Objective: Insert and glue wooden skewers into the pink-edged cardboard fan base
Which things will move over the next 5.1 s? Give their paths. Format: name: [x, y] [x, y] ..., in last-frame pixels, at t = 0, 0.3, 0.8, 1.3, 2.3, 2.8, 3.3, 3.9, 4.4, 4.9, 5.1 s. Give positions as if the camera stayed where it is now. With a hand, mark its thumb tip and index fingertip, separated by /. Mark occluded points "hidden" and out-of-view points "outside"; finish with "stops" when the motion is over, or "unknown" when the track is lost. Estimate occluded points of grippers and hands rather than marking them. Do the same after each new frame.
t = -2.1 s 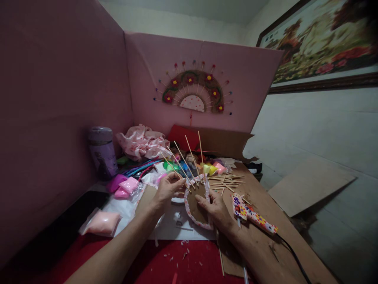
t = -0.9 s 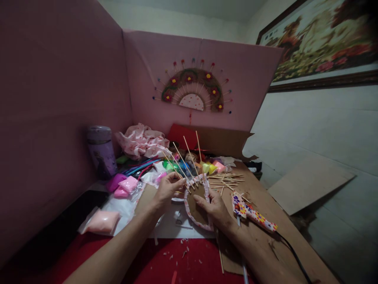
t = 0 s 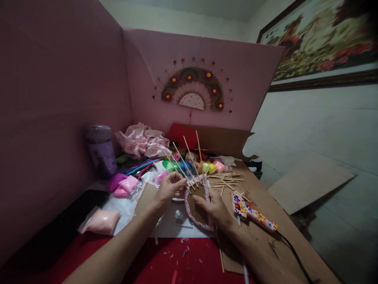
right hand: [193, 197]/[193, 194] [194, 195]/[193, 193] [195, 194]/[194, 193] [195, 194]/[194, 192] [195, 194]/[194, 192] [195, 193]/[194, 192] [196, 192]/[195, 186] stops

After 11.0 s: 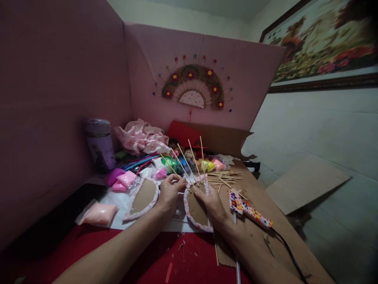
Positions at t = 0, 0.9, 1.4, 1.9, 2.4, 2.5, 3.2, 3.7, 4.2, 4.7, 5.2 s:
right hand: [192, 186]/[191, 183] [194, 188]/[193, 184] [192, 190]/[192, 184] [191, 195]/[191, 187] stops

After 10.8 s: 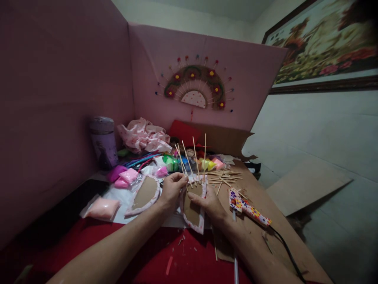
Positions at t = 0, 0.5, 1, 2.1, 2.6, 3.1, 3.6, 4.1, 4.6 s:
wooden skewer: [183, 166] [179, 163] [176, 163] [177, 165] stops

